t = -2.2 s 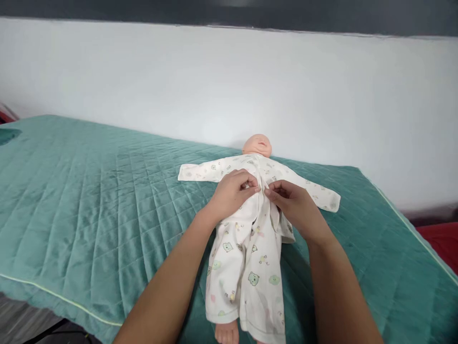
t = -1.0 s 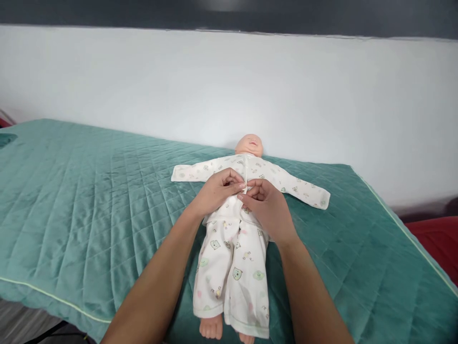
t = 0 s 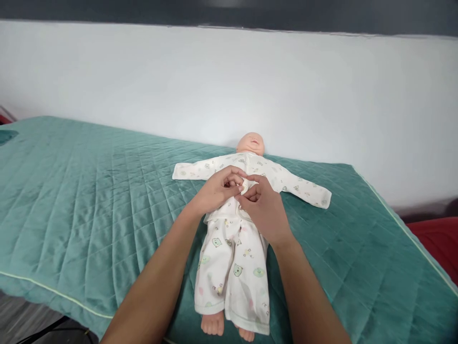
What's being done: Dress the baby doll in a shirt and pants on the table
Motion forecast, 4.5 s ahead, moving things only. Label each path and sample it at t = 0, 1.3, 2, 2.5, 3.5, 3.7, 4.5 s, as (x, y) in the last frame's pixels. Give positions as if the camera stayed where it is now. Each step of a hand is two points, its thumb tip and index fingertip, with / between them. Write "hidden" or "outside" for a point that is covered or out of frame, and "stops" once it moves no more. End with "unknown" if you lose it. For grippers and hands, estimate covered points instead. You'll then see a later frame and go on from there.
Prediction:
white printed baby shirt: (248, 173) (250, 179) (249, 178) (246, 180) (244, 183) (245, 187) (245, 187)
white printed baby pants: (233, 263) (233, 263) (233, 263) (233, 263) (233, 263) (233, 263) (228, 255)
left hand: (243, 187)/(248, 177) (244, 186)/(247, 185) (243, 176)/(251, 165) (242, 174)/(252, 161) (172, 178)/(175, 169) (179, 214)/(185, 201) (183, 321)/(186, 324)
right hand: (239, 195)/(244, 178) (262, 183)/(263, 174) (250, 185)/(252, 168) (248, 179)/(248, 167) (302, 208)/(307, 194) (272, 267)/(272, 239) (230, 338)/(211, 338)

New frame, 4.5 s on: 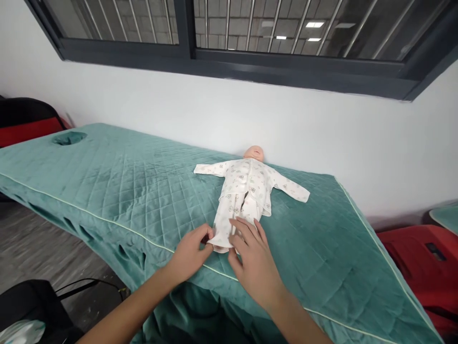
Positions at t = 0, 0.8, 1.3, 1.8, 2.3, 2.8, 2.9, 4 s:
white printed baby pants: (236, 212) (242, 216) (243, 217) (242, 224) (243, 220) stops
left hand: (210, 243)/(212, 244) (235, 241)/(240, 239) (249, 254)/(250, 253) (228, 251)/(230, 247) (212, 233)/(212, 234) (231, 178)/(233, 179) (233, 179)/(235, 178) (228, 167)/(234, 169)
right hand: (236, 245)/(226, 245) (251, 251)/(250, 253) (265, 263)/(261, 265) (264, 255)/(261, 253) (273, 235)/(274, 229) unknown

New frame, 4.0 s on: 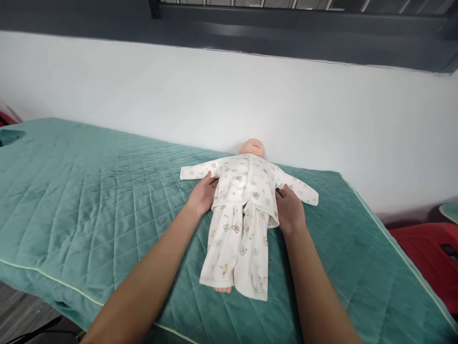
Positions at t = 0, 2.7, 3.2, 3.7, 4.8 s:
white printed baby shirt: (248, 181) (252, 190) (252, 190) (252, 190) (247, 178)

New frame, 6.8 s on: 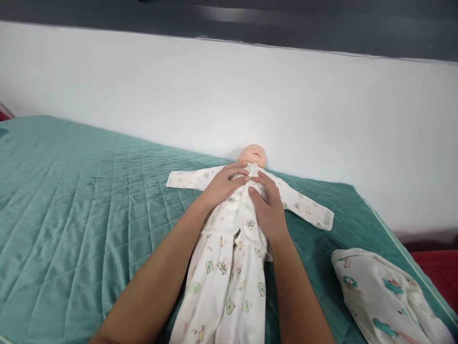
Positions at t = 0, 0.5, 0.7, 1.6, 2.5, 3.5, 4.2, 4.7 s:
white printed baby shirt: (243, 200) (248, 199) (249, 201) (243, 205) (241, 206) (243, 205) (244, 206) (263, 210)
left hand: (250, 177)/(252, 178) (249, 181)/(251, 181) (251, 181)/(255, 184) (243, 198)/(249, 196) (244, 202)/(246, 198) (242, 201)/(250, 201) (244, 202)/(245, 198) (234, 189)/(229, 191)
right hand: (252, 188)/(251, 179) (253, 188)/(252, 182) (257, 187)/(257, 181) (249, 208)/(251, 202) (251, 205)/(246, 201) (254, 203)/(253, 200) (260, 199)/(262, 201) (279, 201)/(284, 204)

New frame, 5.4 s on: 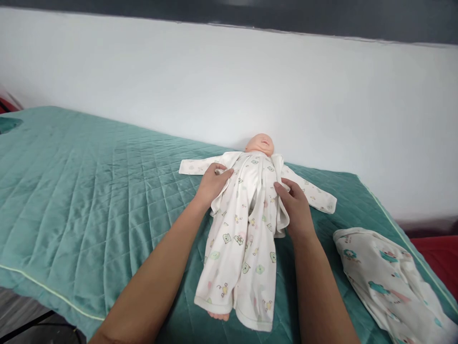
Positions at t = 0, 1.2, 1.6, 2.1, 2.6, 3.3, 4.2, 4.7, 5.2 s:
baby doll: (251, 192) (251, 192) (251, 192) (251, 192) (251, 192) (251, 192) (251, 192) (252, 192) (261, 190)
white printed baby shirt: (279, 183) (290, 193) (293, 196) (287, 190) (298, 190) (301, 189) (288, 207) (286, 187) (221, 189)
left hand: (232, 169)/(226, 169) (205, 171)/(209, 165) (193, 171)/(200, 163) (219, 168)/(224, 162) (220, 169)/(218, 171) (219, 168)/(219, 161) (219, 167)/(223, 156) (217, 162)/(222, 157) (213, 159)/(218, 154)
right hand: (275, 182)/(277, 180) (305, 192)/(308, 188) (314, 197)/(314, 191) (290, 188)/(287, 178) (281, 182)/(281, 179) (281, 185)/(292, 176) (265, 161)/(262, 155) (222, 166)/(221, 165) (233, 159)/(230, 155)

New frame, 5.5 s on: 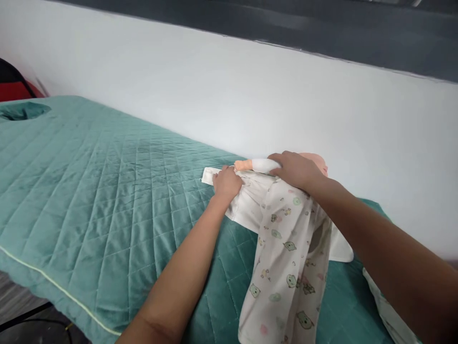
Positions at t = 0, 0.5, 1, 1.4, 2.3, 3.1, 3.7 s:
baby doll: (295, 210) (278, 209) (277, 214) (268, 205) (262, 202) (257, 200) (259, 200)
white printed baby shirt: (249, 203) (239, 204) (336, 224) (308, 222) (302, 222) stops
left hand: (236, 176)/(239, 172) (230, 165)/(234, 158) (250, 182)/(250, 170) (238, 177)/(237, 164) (310, 201)/(313, 199) (307, 191)/(311, 188) (313, 187)/(315, 184)
right hand: (271, 169)/(267, 163) (252, 177)/(250, 166) (315, 201)/(313, 191) (329, 205)/(328, 195) (335, 207)/(328, 203) (339, 210)/(333, 207) (340, 207)/(337, 206)

